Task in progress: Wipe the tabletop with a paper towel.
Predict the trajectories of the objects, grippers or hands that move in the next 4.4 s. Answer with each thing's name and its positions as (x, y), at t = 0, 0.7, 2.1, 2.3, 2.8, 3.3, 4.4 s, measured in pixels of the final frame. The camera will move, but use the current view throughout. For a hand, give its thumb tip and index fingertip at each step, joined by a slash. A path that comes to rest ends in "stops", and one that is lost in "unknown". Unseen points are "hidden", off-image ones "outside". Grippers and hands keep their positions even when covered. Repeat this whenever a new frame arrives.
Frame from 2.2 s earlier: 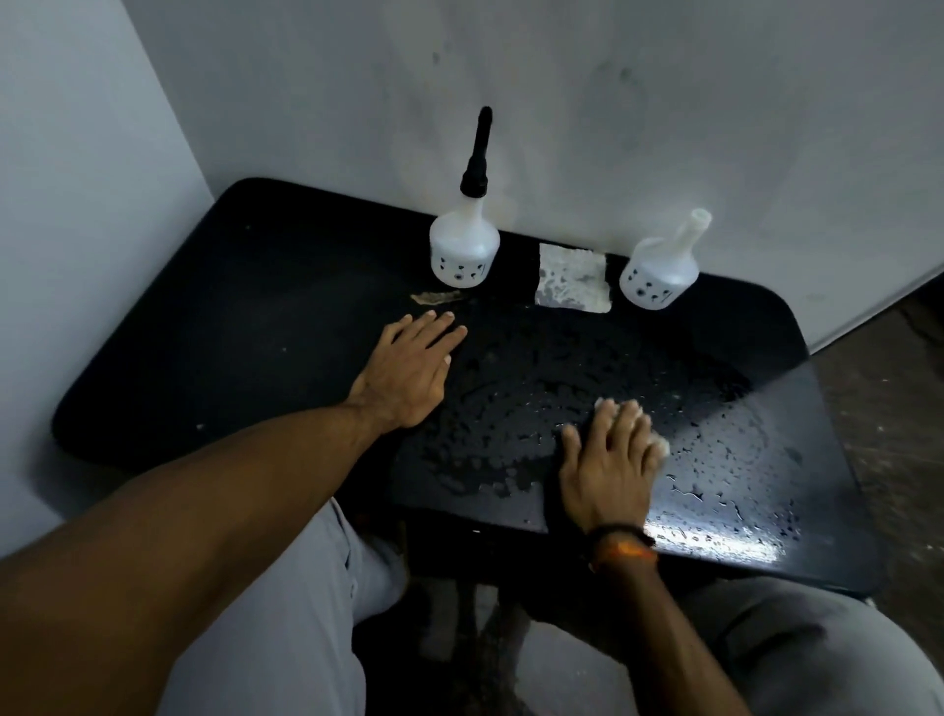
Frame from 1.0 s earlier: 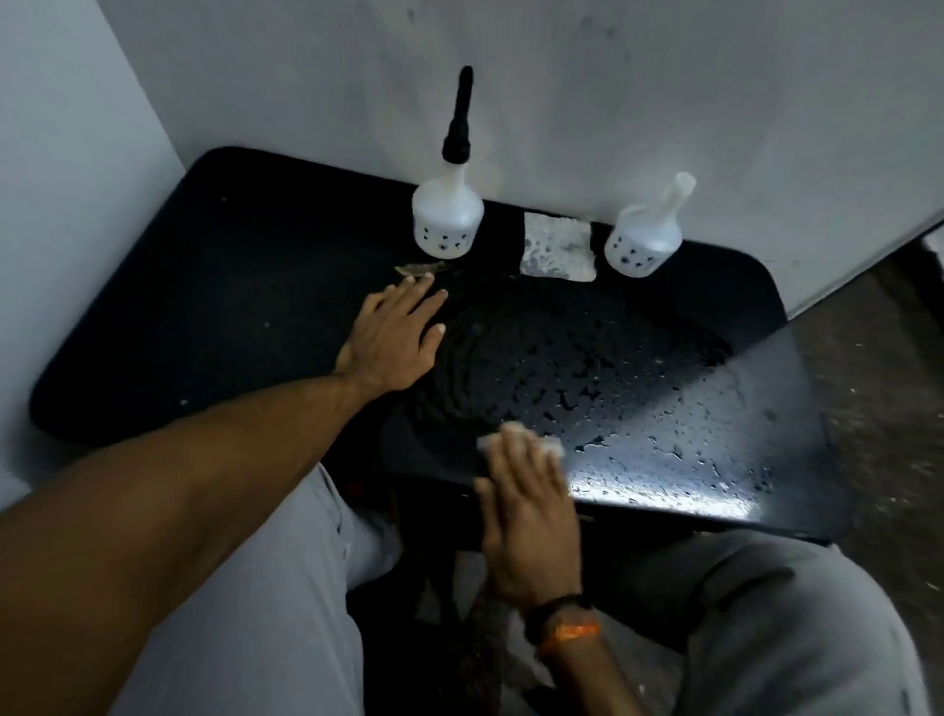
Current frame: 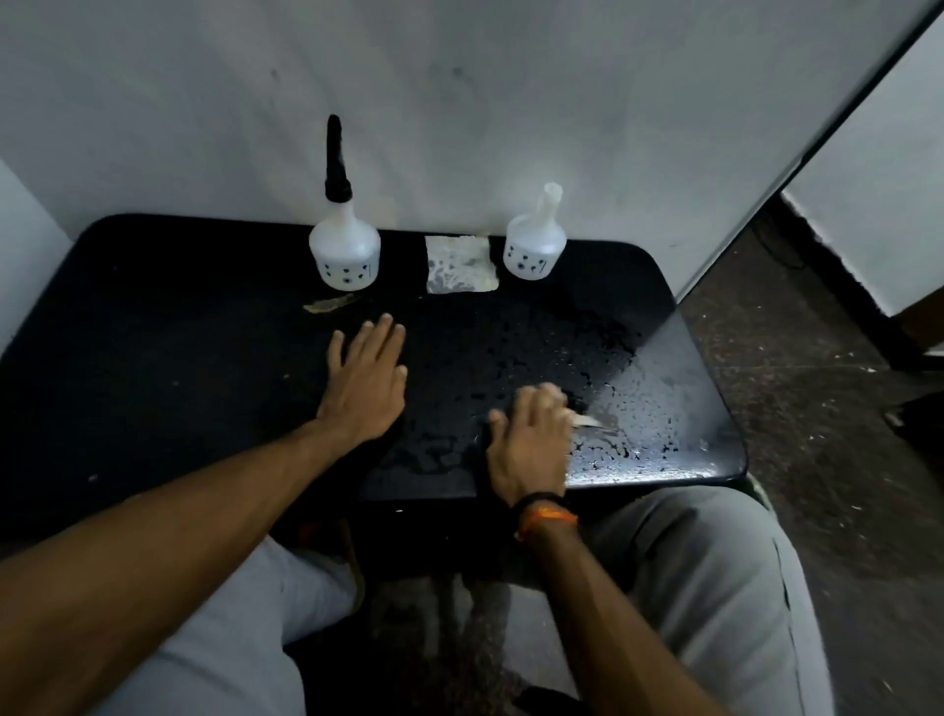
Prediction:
crumpled wet paper towel: (566, 418) (575, 378) (594, 362) (523, 383) (603, 433) (627, 386) (417, 337)
left hand: (399, 364)/(395, 322) (432, 382)/(430, 349) (414, 378)/(417, 348) (413, 381)/(418, 344) (414, 382)/(418, 344) (415, 380)/(416, 352) (346, 362)/(355, 324)
right hand: (502, 410)/(533, 390) (510, 375)/(537, 350) (554, 362)/(577, 339) (473, 405)/(486, 370) (541, 421)/(576, 401) (583, 391)/(618, 368) (380, 366)/(387, 328)

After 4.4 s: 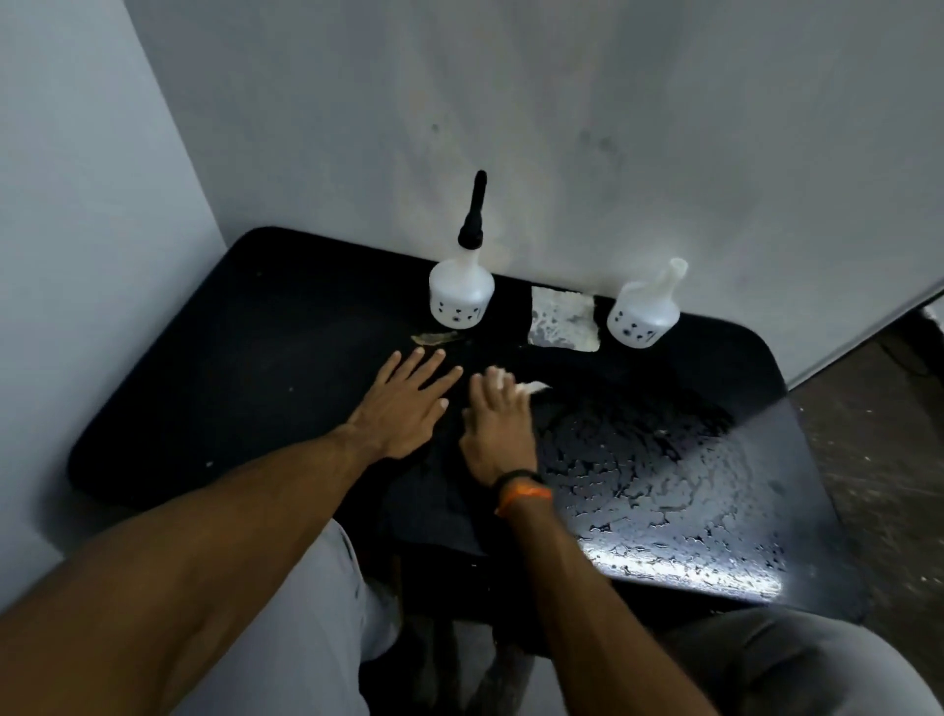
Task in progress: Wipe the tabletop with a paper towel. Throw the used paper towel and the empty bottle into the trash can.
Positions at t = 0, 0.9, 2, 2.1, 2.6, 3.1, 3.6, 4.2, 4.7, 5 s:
crumpled wet paper towel: (515, 387) (658, 496) (657, 492) (676, 512) (554, 496) (702, 485) (855, 584) (771, 664) stops
left hand: (442, 398)/(457, 362) (447, 390)/(455, 356) (502, 416)/(508, 385) (522, 442)/(530, 406) (541, 452)/(548, 421) (682, 457)/(677, 432) (902, 555)/(888, 529) (925, 624)/(935, 601) (852, 527)/(861, 488) (718, 425)/(726, 385)
right hand: (474, 409)/(486, 372) (606, 511)/(634, 481) (629, 519)/(638, 493) (646, 541)/(661, 515) (570, 504)/(570, 496) (735, 478)/(736, 477) (913, 608)/(912, 610) (891, 673)/(886, 659) (938, 589)/(923, 561) (798, 445)/(778, 423)

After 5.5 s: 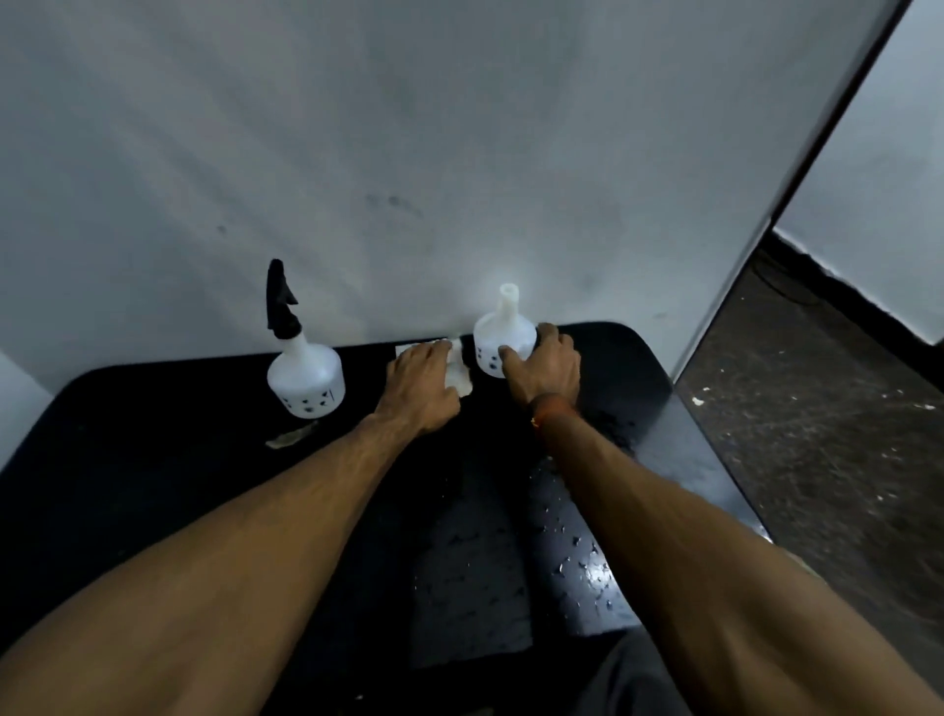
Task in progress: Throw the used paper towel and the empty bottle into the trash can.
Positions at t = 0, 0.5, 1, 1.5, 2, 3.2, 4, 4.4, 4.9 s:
empty white bottle without nozzle: (504, 337) (504, 348) (682, 416) (858, 567) (806, 624) hidden hidden hidden hidden
white spray bottle with black trigger: (304, 371) (304, 371) (304, 371) (304, 371) (304, 371) (304, 371) (312, 360) (330, 358) (337, 354)
left hand: (454, 391)/(444, 347) (450, 392)/(447, 344) (619, 449)/(621, 384) (811, 552)/(816, 502) (810, 574)/(808, 524) (431, 438)/(419, 399) (345, 358)/(273, 362) (347, 372)/(301, 349) (367, 366)/(303, 344)
right hand: (505, 348)/(539, 333) (497, 321)/(523, 321) (700, 384)/(720, 394) (891, 539)/(916, 558) (835, 598)/(851, 611) (529, 413)/(526, 395) (436, 382)/(432, 353) (405, 396)/(417, 372) (403, 390)/(421, 364)

